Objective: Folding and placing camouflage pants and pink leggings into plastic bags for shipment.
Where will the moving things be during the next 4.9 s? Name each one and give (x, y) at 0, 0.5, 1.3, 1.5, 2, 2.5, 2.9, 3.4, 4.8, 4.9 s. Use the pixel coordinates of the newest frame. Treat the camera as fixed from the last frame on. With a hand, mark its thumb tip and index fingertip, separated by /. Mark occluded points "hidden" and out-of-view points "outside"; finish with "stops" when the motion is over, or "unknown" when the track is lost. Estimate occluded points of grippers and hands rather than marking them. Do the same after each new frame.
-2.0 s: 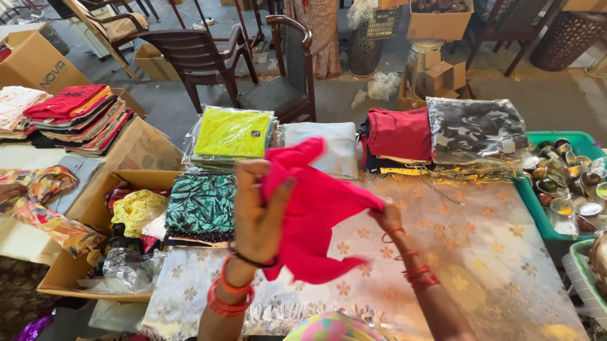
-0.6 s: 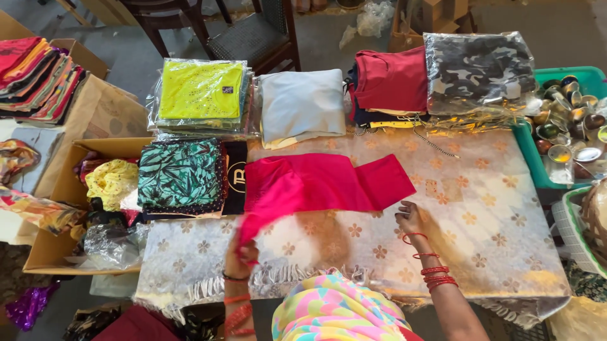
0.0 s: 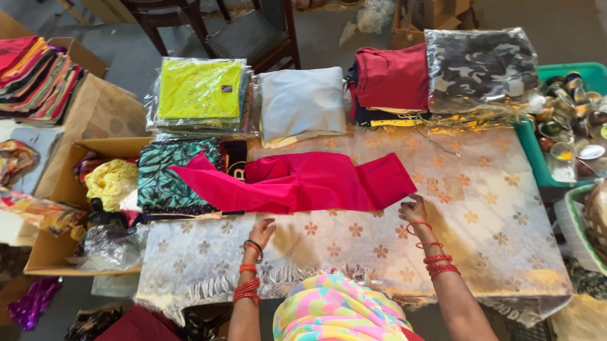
pink leggings: (313, 182) (318, 184) (335, 192) (337, 199) (340, 220) (343, 221) (347, 223) stops
left hand: (274, 222)/(271, 213) (262, 219)/(254, 204) (257, 220)/(263, 215) (259, 232)/(266, 226) (260, 259)/(266, 248) (325, 242)/(327, 226) (339, 253)/(339, 231) (285, 210)/(270, 203) (262, 214)/(262, 203) (262, 213)/(262, 204)
right hand: (402, 203)/(410, 194) (398, 191)/(414, 182) (436, 195)/(441, 194) (438, 206)/(446, 202) (445, 233)/(453, 227) (358, 233)/(364, 212) (428, 211)/(441, 194) (432, 210)/(445, 192) (426, 215)/(435, 202) (427, 214)/(437, 201)

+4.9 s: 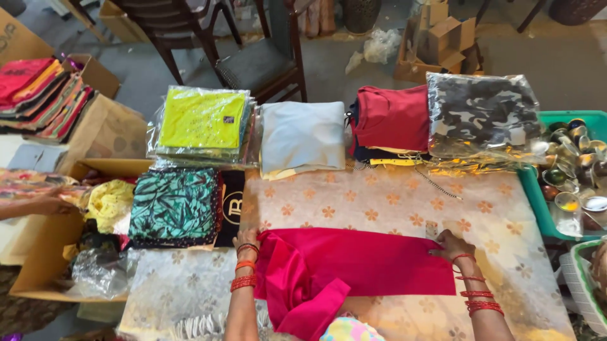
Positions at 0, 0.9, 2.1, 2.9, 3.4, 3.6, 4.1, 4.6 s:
pink leggings: (346, 260) (347, 249) (347, 246) (346, 247) (346, 247) stops
left hand: (258, 241)/(258, 231) (295, 225)/(294, 212) (280, 232)/(274, 216) (261, 259)/(251, 249) (260, 259)/(250, 250) (260, 260)/(250, 250) (261, 260)/(250, 249) (318, 292)/(316, 277)
right hand: (429, 253)/(440, 240) (419, 236)/(429, 224) (429, 235)/(441, 218) (430, 242)/(426, 243) (427, 241)/(428, 241) (458, 225)/(458, 218) (460, 263)/(451, 256) (379, 277)/(379, 270)

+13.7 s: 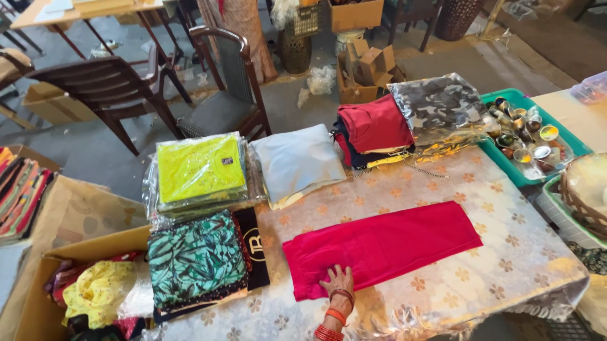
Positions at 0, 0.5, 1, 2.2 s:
pink leggings: (382, 246) (382, 246) (382, 246) (398, 234)
left hand: (348, 291)/(346, 268) (340, 286)/(337, 267) (332, 293)/(322, 273) (321, 286)/(320, 284)

